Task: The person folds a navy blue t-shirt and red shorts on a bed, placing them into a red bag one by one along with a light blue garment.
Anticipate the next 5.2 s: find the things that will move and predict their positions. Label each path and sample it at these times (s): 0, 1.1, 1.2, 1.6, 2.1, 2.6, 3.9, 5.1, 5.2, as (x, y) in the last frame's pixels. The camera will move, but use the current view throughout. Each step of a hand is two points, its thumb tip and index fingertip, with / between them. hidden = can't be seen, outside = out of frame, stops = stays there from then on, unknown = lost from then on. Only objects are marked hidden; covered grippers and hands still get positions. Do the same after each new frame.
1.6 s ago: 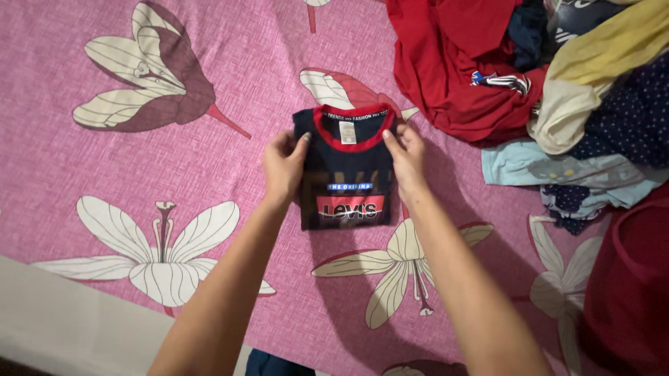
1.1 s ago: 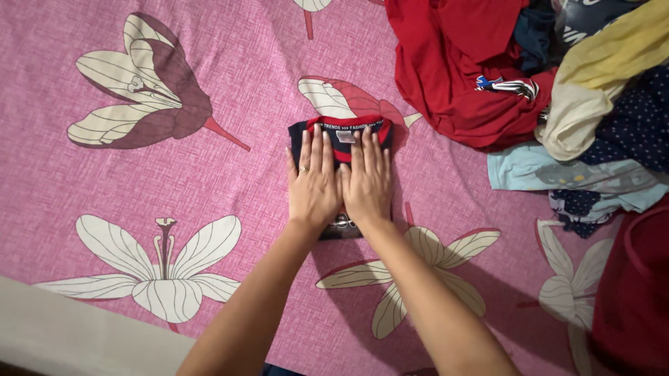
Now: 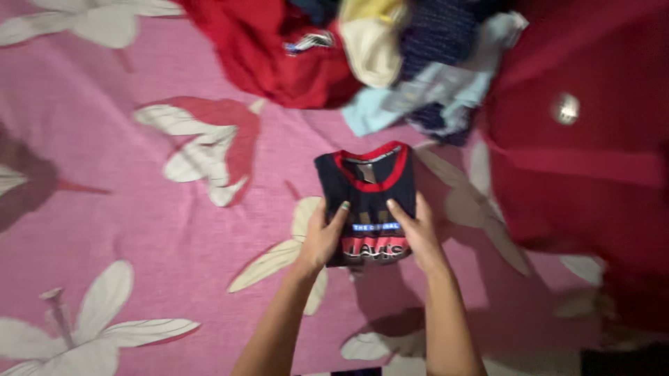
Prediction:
navy t-shirt with red collar: (368, 207) (427, 219) (421, 209) stops
bunch of navy polka-dot and bird-print clothes: (436, 33) (436, 33) (436, 33) (436, 33) (436, 33) (436, 33) (441, 61) outside (196, 1)
left hand: (347, 203)/(345, 192) (401, 234)/(386, 230) (408, 190)/(398, 189) outside outside outside outside (264, 8)/(181, 11) (297, 35)/(225, 3)
right hand: (390, 200)/(394, 187) (431, 234)/(448, 203) (439, 191)/(450, 170) outside outside outside (432, 67)/(479, 62) (437, 23)/(441, 19) outside

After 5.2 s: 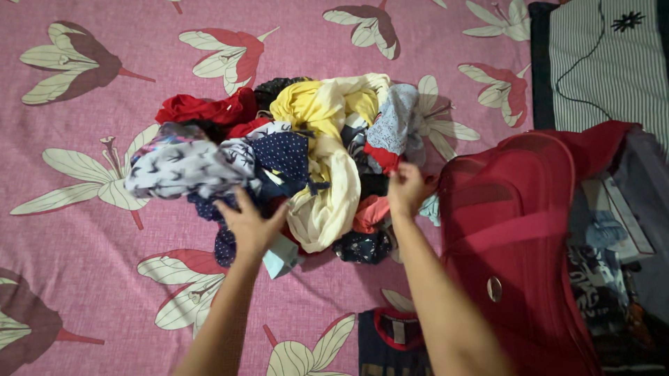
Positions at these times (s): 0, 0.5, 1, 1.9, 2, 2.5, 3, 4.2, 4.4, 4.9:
red shorts with striped waistband: (383, 159) (379, 162) (327, 190) (251, 360) (257, 370) (267, 364) outside outside outside outside
bunch of navy polka-dot and bird-print clothes: (209, 193) (201, 263) stops
left hand: (286, 208)/(233, 185) (301, 202)/(276, 186) (311, 197)/(314, 181) outside/(197, 366) outside/(190, 374) outside outside (231, 348)/(230, 338) (133, 356)/(137, 337) outside
right hand: (391, 171)/(399, 168) (394, 170)/(394, 168) (352, 223)/(365, 201) (316, 366)/(314, 339) (318, 370)/(313, 353) outside/(330, 371) outside outside outside (309, 303)/(322, 307)

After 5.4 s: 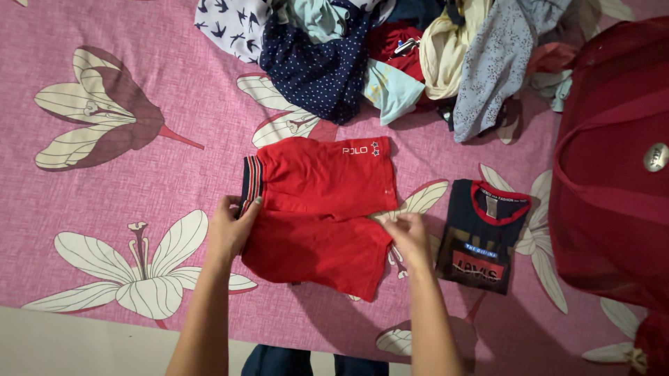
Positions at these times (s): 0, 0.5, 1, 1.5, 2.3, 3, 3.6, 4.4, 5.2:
red shorts with striped waistband: (322, 212) (322, 219) (318, 221) (319, 218) (320, 217) (322, 207) (326, 178) stops
left hand: (256, 202)/(239, 204) (250, 235)/(238, 237) (249, 230)/(236, 234) (249, 238)/(230, 230) (270, 224)/(236, 200) (241, 227)/(238, 205) (254, 165)/(249, 162) (324, 178)/(322, 143) (330, 173)/(314, 141)
right hand: (385, 218)/(396, 214) (404, 237)/(421, 228) (355, 216)/(383, 190) (387, 248)/(416, 237) (397, 224)/(402, 230) (414, 248)/(404, 237) (396, 151)/(396, 159) (326, 178)/(339, 147) (416, 198)/(419, 188)

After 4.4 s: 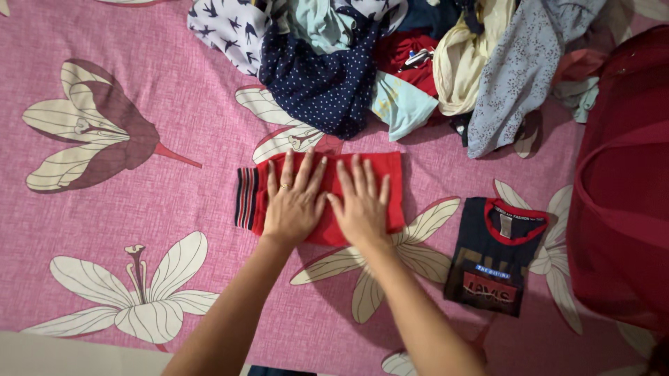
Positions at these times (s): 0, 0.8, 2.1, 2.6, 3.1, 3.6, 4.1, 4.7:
navy t-shirt with red collar: (493, 256) (493, 256) (496, 245) (366, 212) (337, 191) (338, 190) (373, 204) outside
red shorts with striped waistband: (326, 197) (326, 197) (326, 197) (326, 197) (326, 197) (262, 194) (293, 213) outside
left hand: (326, 194)/(324, 157) (333, 190)/(315, 157) (491, 254)/(520, 252) (292, 206)/(340, 180) (305, 198)/(288, 179) (271, 182)/(229, 180) (292, 202)/(296, 195) (556, 213)/(546, 215)
right hand: (329, 193)/(342, 161) (423, 212)/(427, 200) (540, 238)/(559, 225) (415, 212)/(428, 181) (369, 189)/(385, 163) (367, 184)/(399, 177) (406, 202)/(412, 189) outside

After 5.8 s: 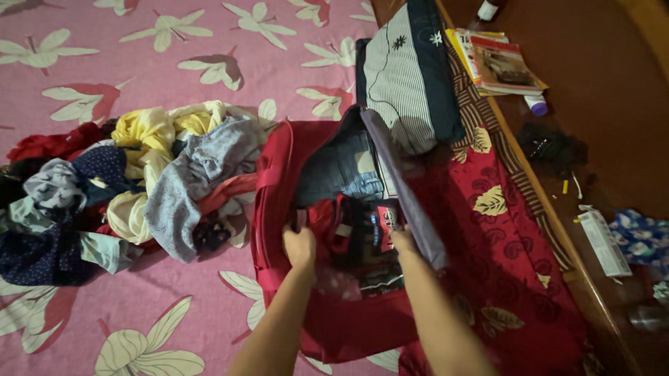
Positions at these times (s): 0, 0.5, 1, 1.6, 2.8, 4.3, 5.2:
red shorts with striped waistband: (317, 225) (317, 239) stops
light blue patterned garment: (197, 178) (197, 178) (197, 178) (197, 178) (197, 178) (134, 252) (146, 293)
left hand: (304, 228)/(295, 223) (359, 230)/(359, 206) (347, 250)/(338, 221) (339, 289)/(340, 272) (104, 284)/(108, 277) (89, 292)/(112, 281) (132, 327)/(147, 321)
right hand: (390, 228)/(395, 225) (375, 226)/(392, 219) (345, 244)/(370, 212) (343, 295)/(343, 284) (114, 273)/(107, 269) (162, 274)/(156, 233) (157, 241)/(142, 236)

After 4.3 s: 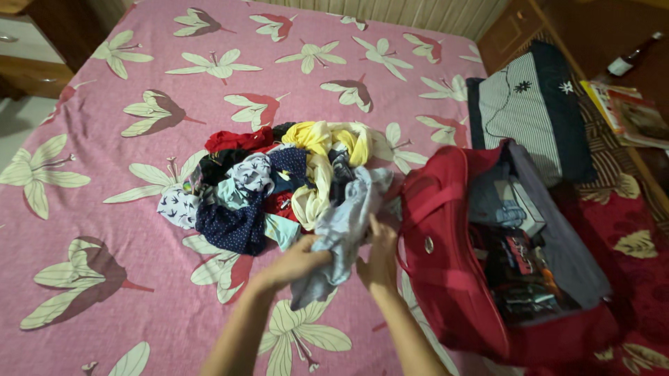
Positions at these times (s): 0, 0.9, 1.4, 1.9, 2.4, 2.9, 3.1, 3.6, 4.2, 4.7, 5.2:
light blue patterned garment: (343, 232) (342, 266) (349, 241) (341, 259) (323, 264) (303, 266) (299, 263) (291, 237) (287, 250) (279, 247) (286, 247)
left hand: (328, 257)/(339, 251) (330, 292)/(335, 290) (328, 237)/(336, 236) (272, 227)/(283, 214) (285, 265)/(290, 244) (215, 230)/(234, 230) (199, 243)/(222, 237) (173, 225)/(178, 198) (279, 294)/(274, 297) (276, 287)/(279, 290) (298, 296)/(295, 300)
right hand: (360, 253)/(373, 220) (377, 226)/(366, 220) (392, 221)/(393, 216) (377, 222)/(388, 217) (352, 234)/(348, 228) (374, 258)/(372, 245) (365, 255)/(363, 254) (363, 213)/(367, 188) (313, 305)/(328, 300) (315, 282)/(320, 284) (342, 278)/(341, 275)

